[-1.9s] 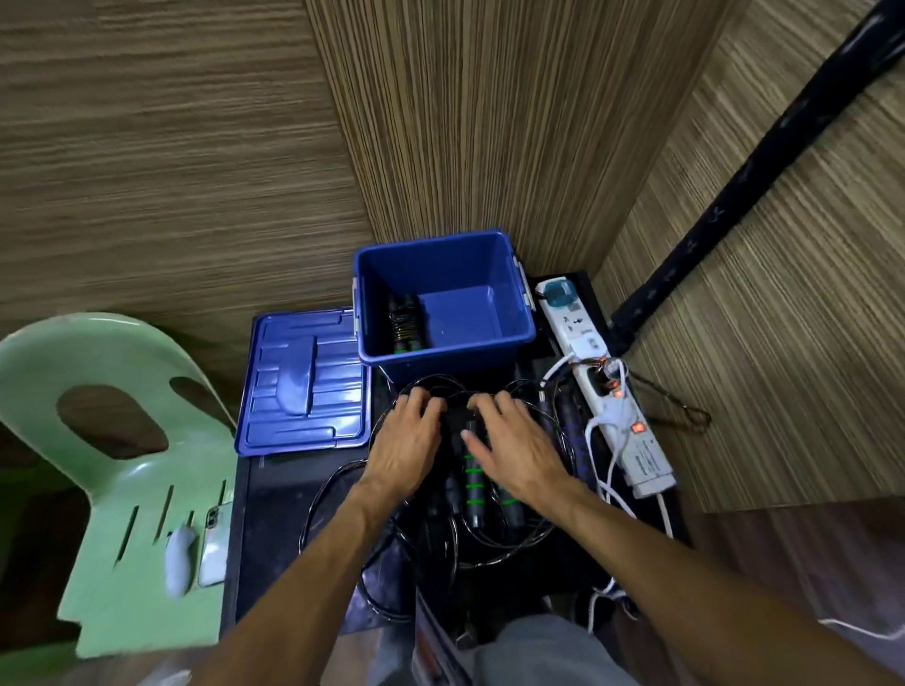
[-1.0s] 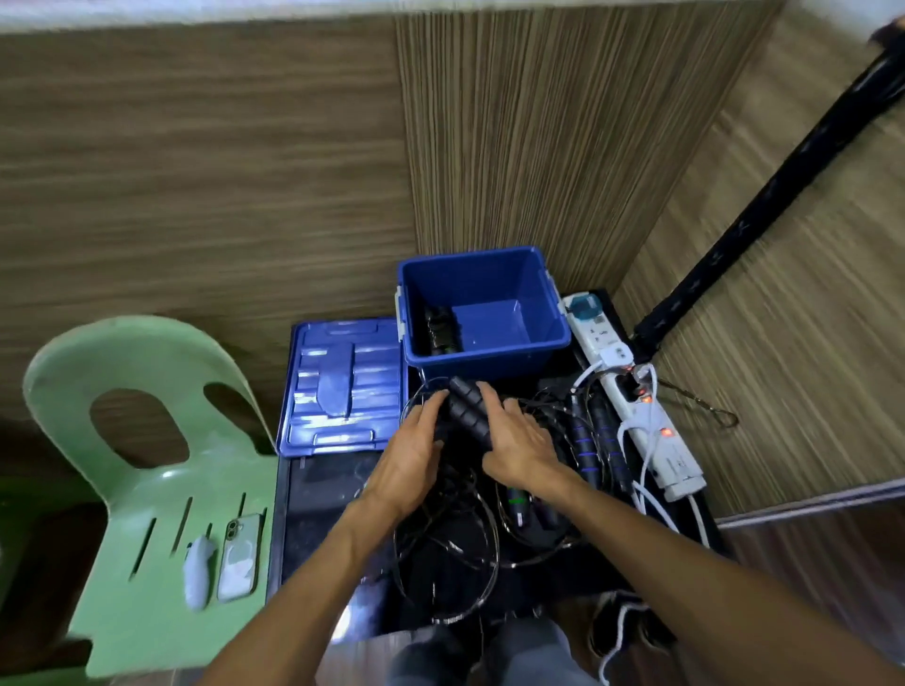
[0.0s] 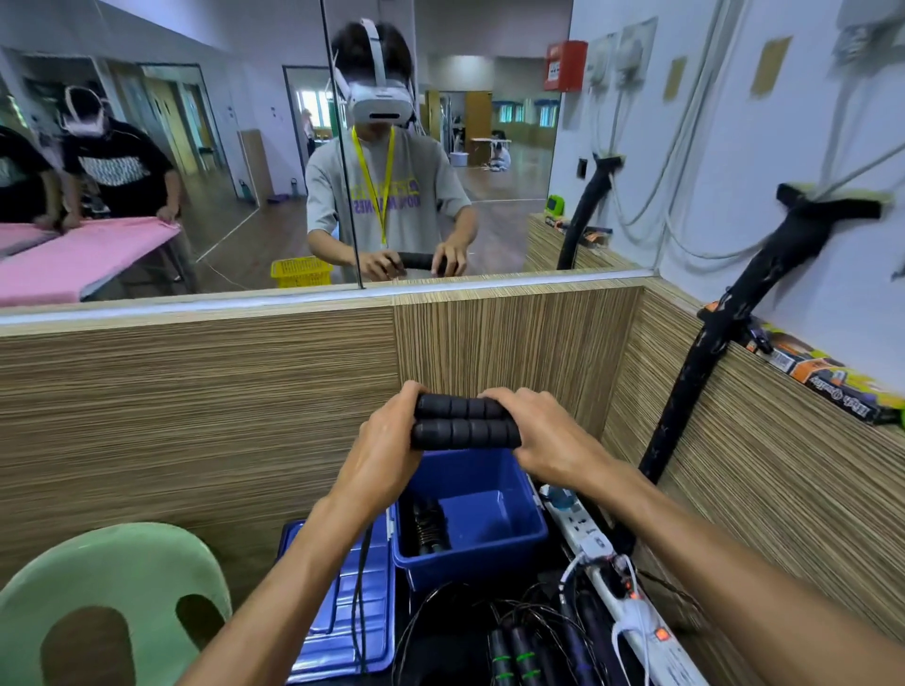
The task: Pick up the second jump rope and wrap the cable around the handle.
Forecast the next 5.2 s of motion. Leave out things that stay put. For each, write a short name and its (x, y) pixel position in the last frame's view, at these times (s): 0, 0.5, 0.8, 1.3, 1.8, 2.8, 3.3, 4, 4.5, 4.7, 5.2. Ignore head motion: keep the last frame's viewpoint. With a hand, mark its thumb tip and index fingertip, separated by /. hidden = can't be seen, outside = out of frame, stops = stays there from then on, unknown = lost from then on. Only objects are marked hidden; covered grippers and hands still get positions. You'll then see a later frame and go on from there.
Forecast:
jump rope with black foam handles: (465, 423) (457, 410) (475, 384) (462, 375) (458, 410) (500, 384) (498, 377) (487, 413) (474, 497) (496, 455) (539, 361)
left hand: (416, 437)/(424, 411) (428, 428)/(416, 409) (413, 430)/(411, 429) (493, 441)/(500, 457) (503, 459)/(475, 487) (517, 412)/(530, 449) (520, 424)/(530, 471) (492, 392)/(496, 411) (537, 348)/(466, 374) (545, 312)/(487, 356) (561, 359)/(539, 393)
right hand: (504, 443)/(474, 396) (504, 422)/(487, 388) (498, 407)/(503, 379) (438, 415)/(482, 386) (471, 448)/(472, 414) (523, 404)/(523, 384) (534, 388)/(526, 380) (515, 437)/(506, 411) (510, 474)/(483, 444) (528, 448)/(507, 403) (566, 376)/(567, 370)

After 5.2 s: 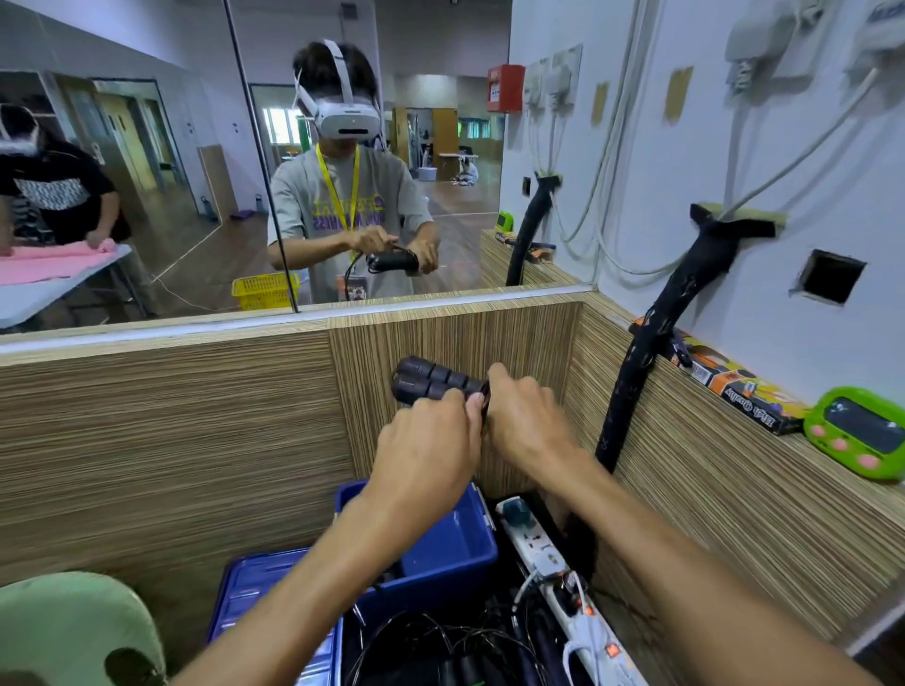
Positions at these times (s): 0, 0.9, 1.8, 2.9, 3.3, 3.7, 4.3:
jump rope with black foam handles: (455, 386) (441, 408) (482, 458) (461, 394) (423, 468) (445, 472) (458, 412)
left hand: (476, 383)/(461, 418) (431, 432)/(433, 467) (507, 376)/(481, 396) (442, 427)/(450, 468) (430, 387)/(414, 439) (487, 367)/(426, 405) (469, 413)/(463, 440)
right hand: (494, 397)/(494, 391) (469, 431)/(459, 410) (505, 438)/(498, 432) (489, 415)/(483, 390) (461, 468)/(448, 450) (489, 465)/(473, 438) (490, 425)/(491, 413)

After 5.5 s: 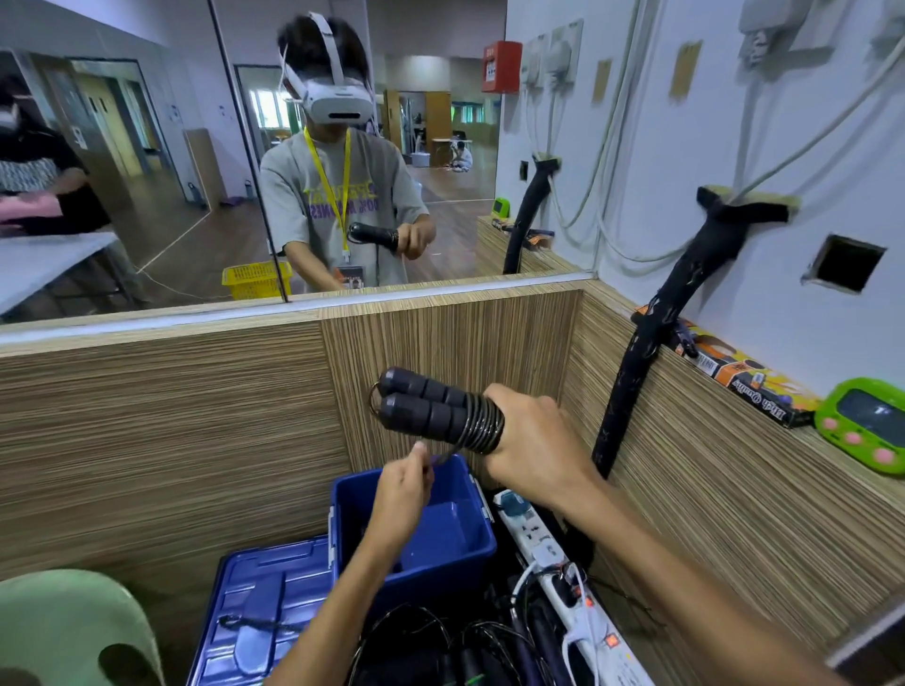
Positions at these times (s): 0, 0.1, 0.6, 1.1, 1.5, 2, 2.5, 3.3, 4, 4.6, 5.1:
jump rope with black foam handles: (460, 417) (457, 425) (469, 468) (475, 406) (479, 392) (489, 369) (474, 387) (471, 489) (491, 395) (497, 411) (490, 399)
left hand: (425, 451)/(424, 484) (420, 438)/(425, 452) (493, 341)/(451, 382) (461, 317)/(450, 372) (485, 365)/(487, 410) (473, 413)/(487, 468) (441, 406)/(457, 444) (513, 369)/(459, 401) (485, 378)/(470, 395) (484, 420)/(481, 452) (463, 424)/(465, 473)
right hand: (493, 445)/(482, 421) (490, 453)/(481, 430) (518, 463)/(497, 438) (509, 417)/(509, 393) (508, 397)/(507, 384) (517, 390)/(523, 364) (510, 409)/(507, 383) (516, 487)/(497, 453) (515, 407)/(522, 389) (530, 428)/(532, 408) (526, 419)/(525, 401)

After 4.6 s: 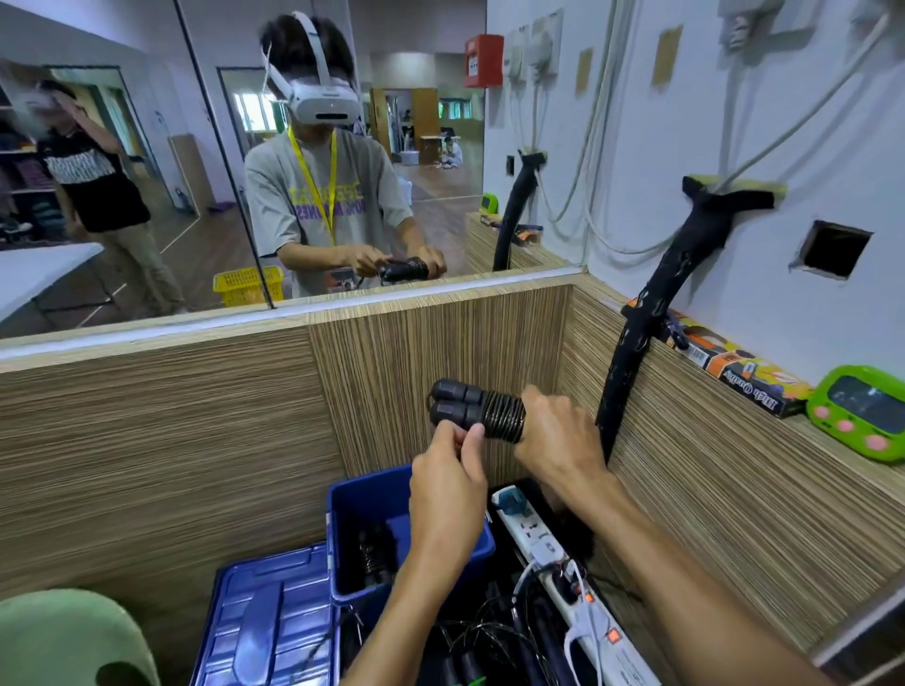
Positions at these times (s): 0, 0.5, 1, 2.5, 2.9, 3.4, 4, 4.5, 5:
jump rope with black foam handles: (488, 412) (480, 399) (461, 451) (483, 417) (471, 403) (449, 431) (445, 513) (456, 484) (507, 435)
left hand: (474, 421)/(473, 454) (453, 426)/(457, 477) (457, 434)/(465, 435) (477, 440)/(479, 480) (443, 432)/(441, 484) (408, 439)/(415, 479) (429, 410)/(369, 440) (409, 448)/(376, 470) (468, 552)/(442, 612)
right hand: (522, 427)/(524, 407) (517, 418)/(516, 400) (503, 455)/(497, 440) (515, 428)/(519, 409) (507, 419)/(507, 398) (491, 448)/(482, 429) (497, 512)/(483, 499) (502, 499)/(491, 486) (557, 453)/(546, 437)

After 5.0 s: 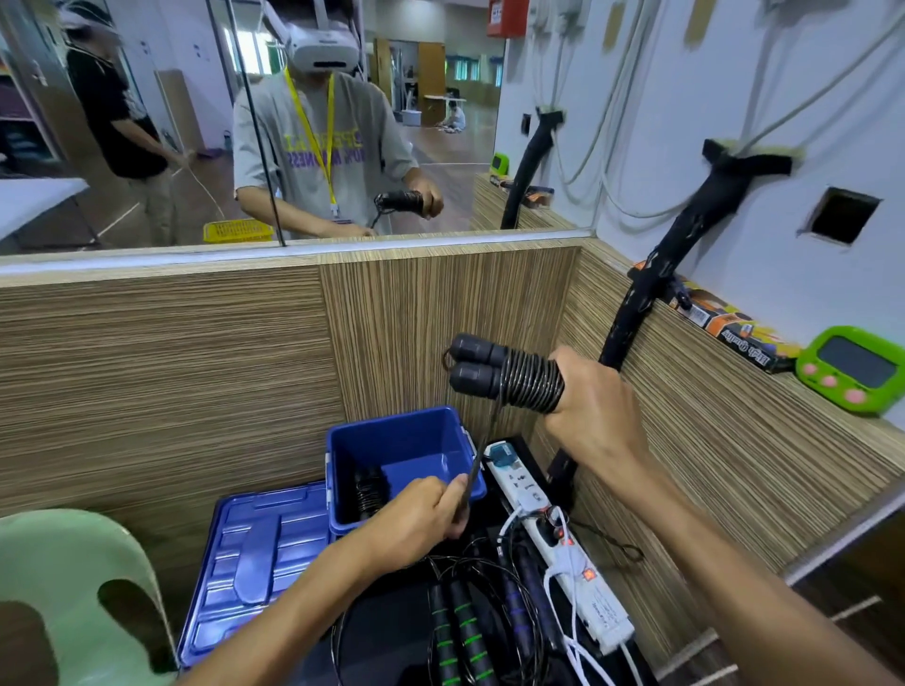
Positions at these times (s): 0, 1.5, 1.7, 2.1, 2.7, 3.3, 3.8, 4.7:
jump rope with black foam handles: (515, 376) (478, 461) (481, 429) (453, 410) (446, 386) (446, 386) (443, 385) (441, 405)
left hand: (471, 480)/(445, 529) (473, 402)/(464, 409) (424, 464)/(449, 423) (435, 439)/(427, 409) (416, 387)/(424, 369) (410, 366)/(409, 351) (427, 347)/(416, 345) (428, 378)/(417, 385)
right hand: (560, 396)/(552, 380) (525, 462)/(512, 434) (527, 432)/(519, 415) (502, 421)/(498, 406) (433, 421)/(469, 403) (425, 430)/(479, 392) (426, 430)/(478, 385) (427, 441)/(470, 398)

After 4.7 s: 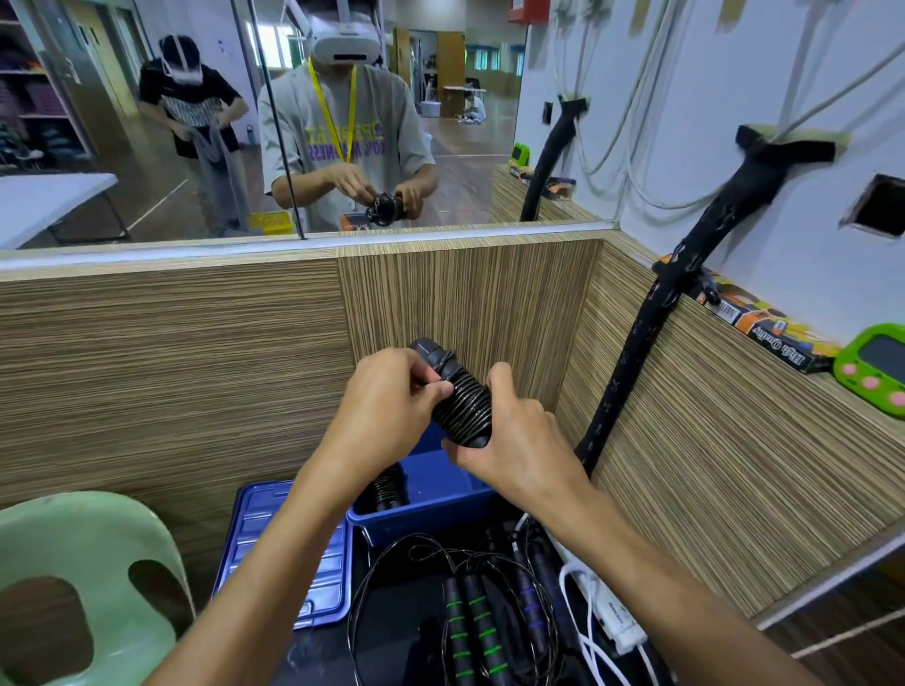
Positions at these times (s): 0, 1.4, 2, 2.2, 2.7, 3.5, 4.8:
jump rope with black foam handles: (458, 400) (444, 405) (443, 402) (445, 396) (448, 397) (454, 398) (513, 416)
left hand: (445, 372)/(434, 379) (420, 389)/(415, 381) (420, 384)/(419, 369) (425, 383)/(423, 370) (433, 383)/(427, 376) (432, 382)/(433, 376) (500, 413)/(506, 402)
right hand: (444, 436)/(488, 393) (440, 434)/(473, 395) (436, 437)/(469, 387) (436, 431)/(472, 385) (434, 427)/(479, 388) (441, 424)/(484, 393) (488, 440)/(530, 413)

